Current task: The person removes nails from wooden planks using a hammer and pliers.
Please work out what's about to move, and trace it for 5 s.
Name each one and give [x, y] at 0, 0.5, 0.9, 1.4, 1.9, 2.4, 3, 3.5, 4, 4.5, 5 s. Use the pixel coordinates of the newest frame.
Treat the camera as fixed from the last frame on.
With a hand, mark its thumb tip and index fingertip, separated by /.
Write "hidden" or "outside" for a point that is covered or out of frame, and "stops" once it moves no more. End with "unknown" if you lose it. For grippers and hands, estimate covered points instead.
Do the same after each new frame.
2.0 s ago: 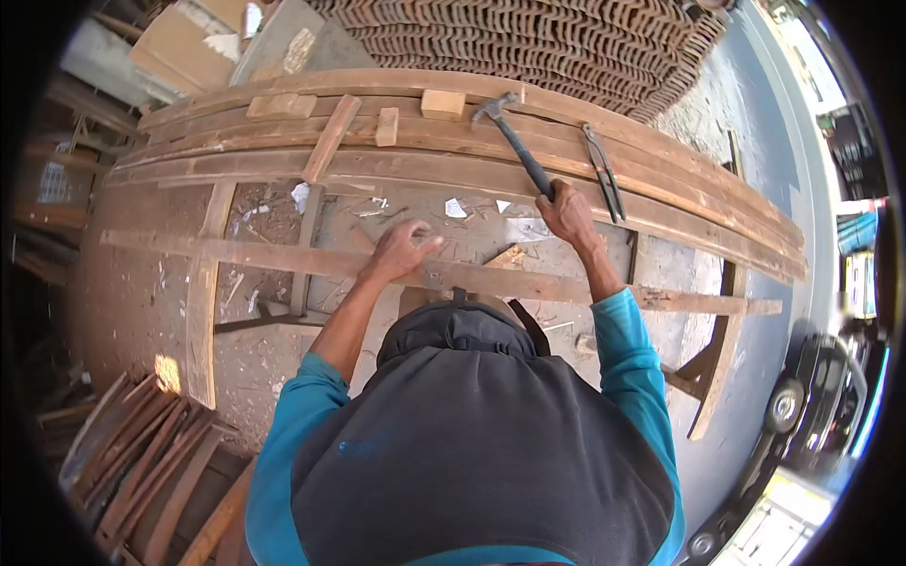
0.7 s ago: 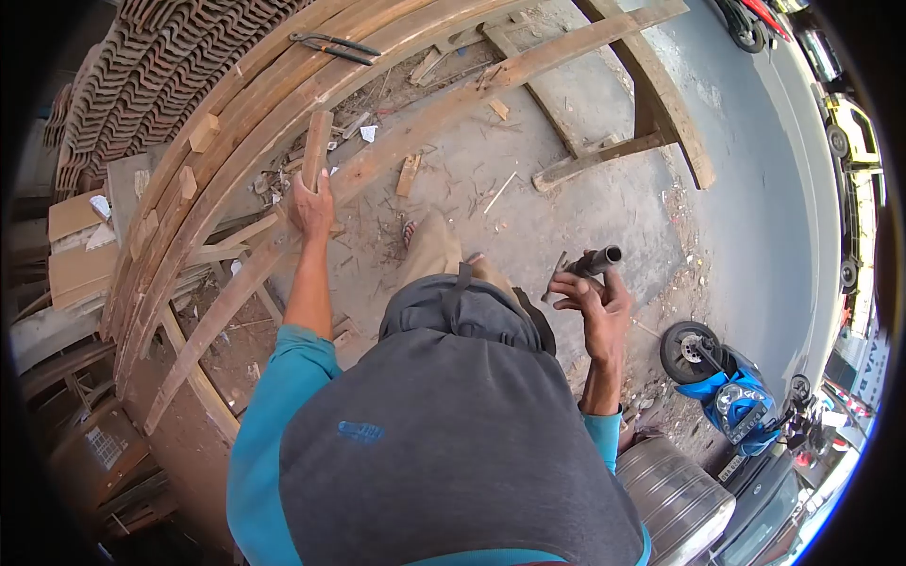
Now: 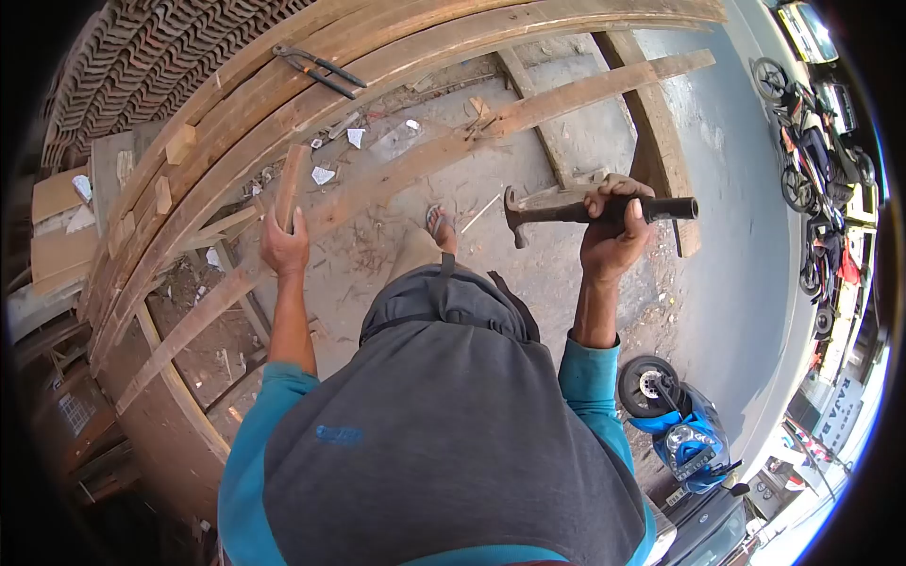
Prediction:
claw hammer with dark pipe handle: [583, 211] [552, 122] [556, 131] [547, 113] [502, 74] [555, 110] [557, 120] [557, 125] [564, 114] [559, 79] [464, 104]
right hand: [634, 203]/[618, 190] [617, 75]/[604, 81] [614, 90]/[605, 99] [601, 59]/[591, 70] [503, 32]/[514, 47] [612, 58]/[603, 73] [623, 85]/[611, 92] [614, 80]/[598, 89] [617, 77]/[606, 83] [551, 52]/[554, 64] [439, 105]/[460, 88]

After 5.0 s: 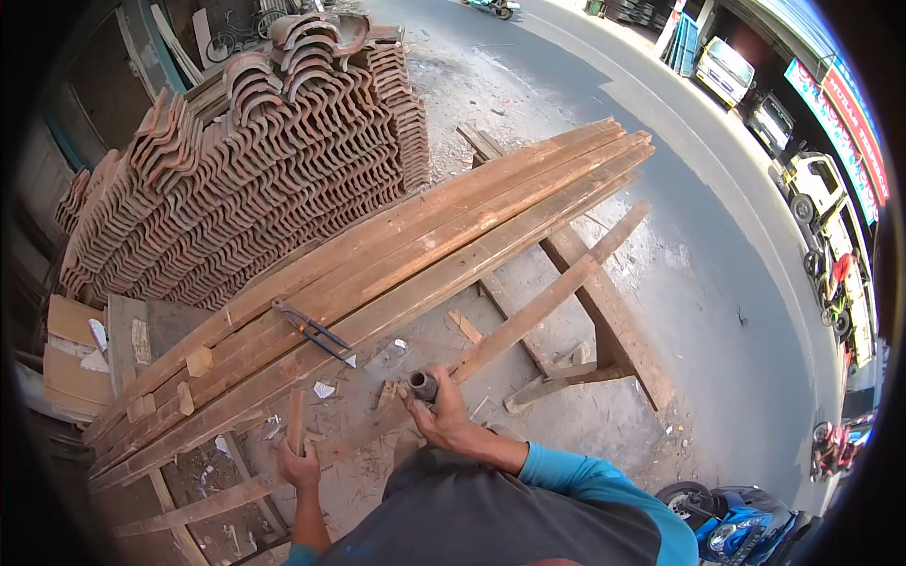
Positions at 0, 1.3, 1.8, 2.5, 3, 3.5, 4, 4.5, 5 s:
claw hammer with dark pipe handle: [419, 392] [507, 369] [484, 339] [450, 386] [498, 334] [454, 312] [424, 399] [424, 408] [429, 408]
short reddish wooden batten: [296, 423] [449, 450] [333, 416] [339, 405] [408, 431] [470, 364] [474, 373] stops
left hand: [306, 445]/[289, 440] [460, 466]/[441, 456] [349, 426]/[336, 426] [355, 420]/[340, 421] [420, 453]/[398, 446] [493, 379]/[477, 386] [491, 373]/[480, 386] stops
right hand: [401, 395]/[414, 381] [508, 315]/[505, 325] [499, 258]/[499, 275] [465, 344]/[468, 355] [482, 260]/[487, 281] [412, 308]/[428, 312] [375, 464]/[384, 439] [367, 430]/[381, 423] [360, 460]/[374, 439]

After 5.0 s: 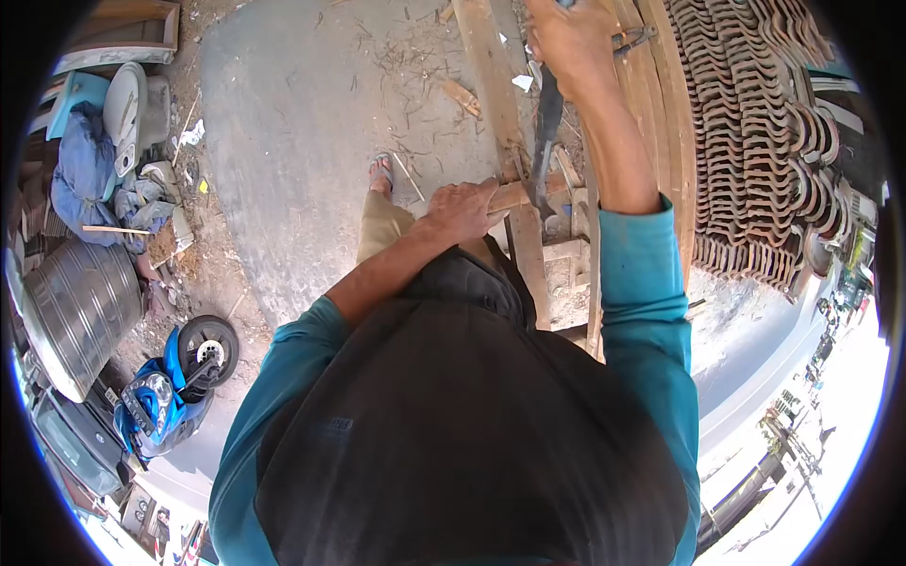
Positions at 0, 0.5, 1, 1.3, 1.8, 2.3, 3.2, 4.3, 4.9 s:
claw hammer with dark pipe handle: [549, 102] [563, 160] [575, 137] [575, 101] [560, 36] [569, 47] [574, 100] [597, 106] [601, 185]
short reddish wooden batten: [515, 194] [524, 205] [496, 179] stops
left hand: [503, 216]/[486, 192] [500, 226]/[486, 201] [481, 101]/[434, 98] [498, 39]/[465, 35] [502, 18]/[454, 14] [510, 27]/[474, 26] [509, 29]/[461, 17] [515, 50]/[468, 34] [518, 46]/[469, 31]
right hand: outside/[541, 11] [578, 23]/[574, 64] [625, 28]/[604, 73] [633, 7]/[600, 47] outside outside [599, 6]/[597, 43] [609, 20]/[616, 66] [680, 154]/[673, 193]

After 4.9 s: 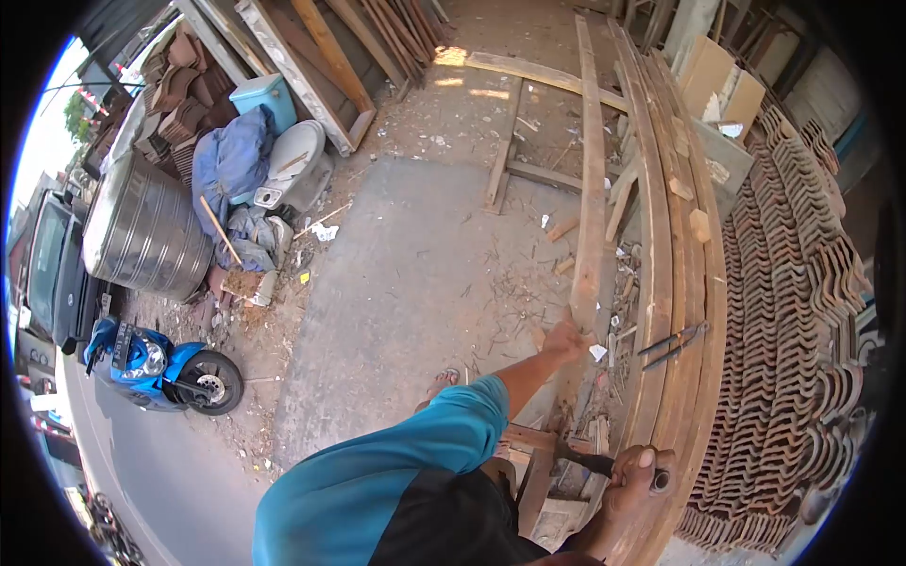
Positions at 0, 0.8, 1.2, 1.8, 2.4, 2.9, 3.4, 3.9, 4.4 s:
claw hammer with dark pipe handle: [600, 464] [595, 441] [606, 466] [633, 492] [634, 476] [626, 463] [606, 469] [612, 475] [610, 488]
left hand: [600, 338]/[572, 311] [341, 456]/[339, 466] [387, 417]/[373, 408] [608, 306]/[586, 291] [607, 331]/[586, 304] [597, 326]/[574, 293] [601, 336]/[574, 300] [605, 323]/[583, 296] [597, 324]/[571, 292]
right hand: [655, 454]/[646, 476] [652, 392]/[649, 411] [652, 438]/[641, 452] [673, 468]/[636, 462] [660, 450]/[641, 439] [670, 431]/[648, 456] [645, 471]/[635, 490] [653, 489]/[633, 501] [647, 531]/[627, 531]

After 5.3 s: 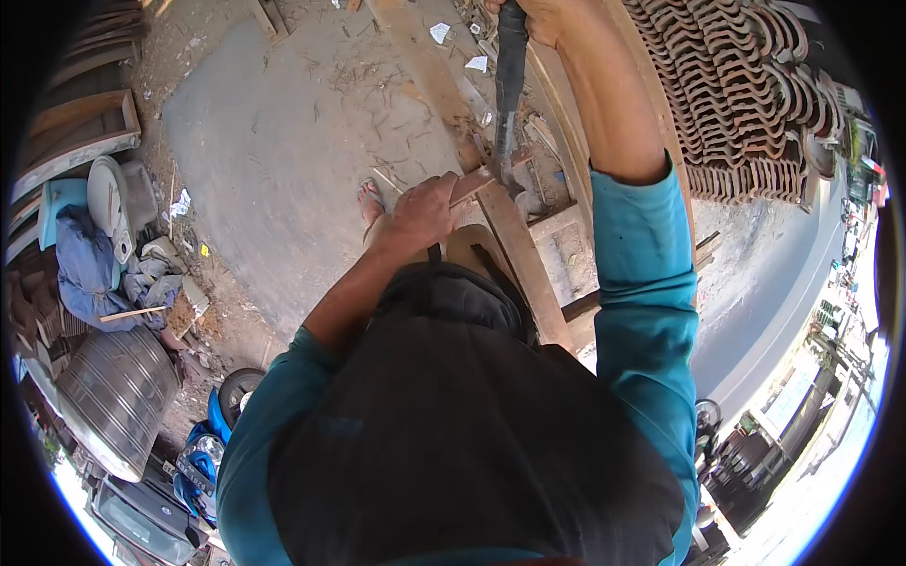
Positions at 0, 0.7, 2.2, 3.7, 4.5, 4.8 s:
claw hammer with dark pipe handle: [510, 78] [566, 127] [595, 193] [575, 310] [579, 278] [584, 273]
short reddish wooden batten: [473, 183] [468, 176] [482, 183] [479, 136] [360, 95] [351, 84]
left hand: [467, 210]/[453, 190] [455, 201]/[451, 178] [450, 219]/[443, 202] [474, 197]/[488, 180] [374, 127]/[369, 121] [362, 122]/[353, 119]
right hand: outside [606, 40]/[609, 90] [668, 211]/[647, 242] [651, 372]/[621, 371] [686, 308]/[646, 306] [688, 300]/[650, 291]

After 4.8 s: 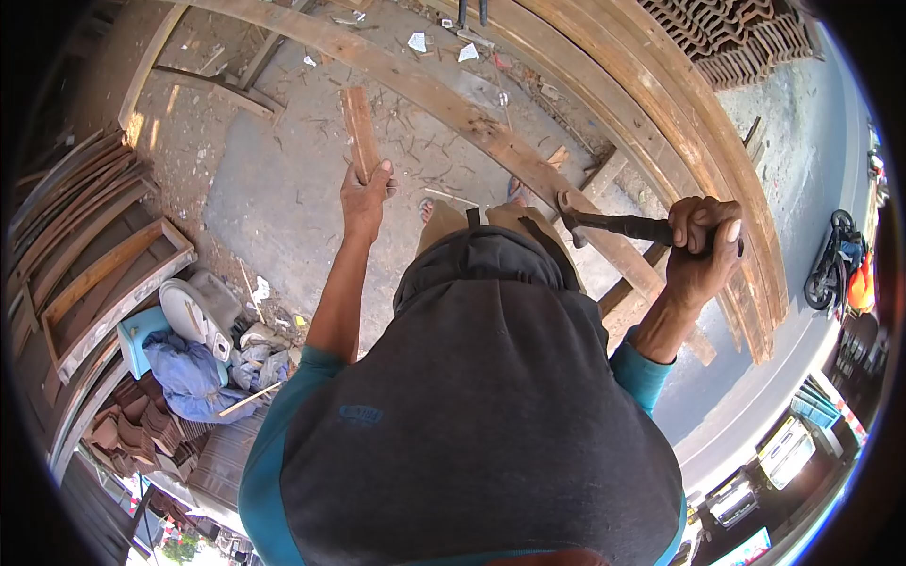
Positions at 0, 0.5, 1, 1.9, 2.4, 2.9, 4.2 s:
claw hammer with dark pipe handle: [634, 228] [595, 180] [446, 128] [449, 138] [459, 143] [451, 128] [613, 223]
short reddish wooden batten: [361, 137] [486, 154] [489, 158] [476, 166] [485, 162] [475, 166] [487, 161]
left hand: [388, 164]/[380, 164] [481, 185]/[464, 170] [483, 187]/[477, 184] [470, 193]/[456, 176] [467, 187]/[452, 173] [469, 191]/[453, 179] [477, 144]/[491, 170]
right hand: [739, 220]/[703, 222] [701, 120]/[663, 154] [386, 19]/[434, 62] [473, 11]/[495, 62] [475, 40]/[515, 104] [357, 37]/[399, 68] [677, 281]/[662, 292]

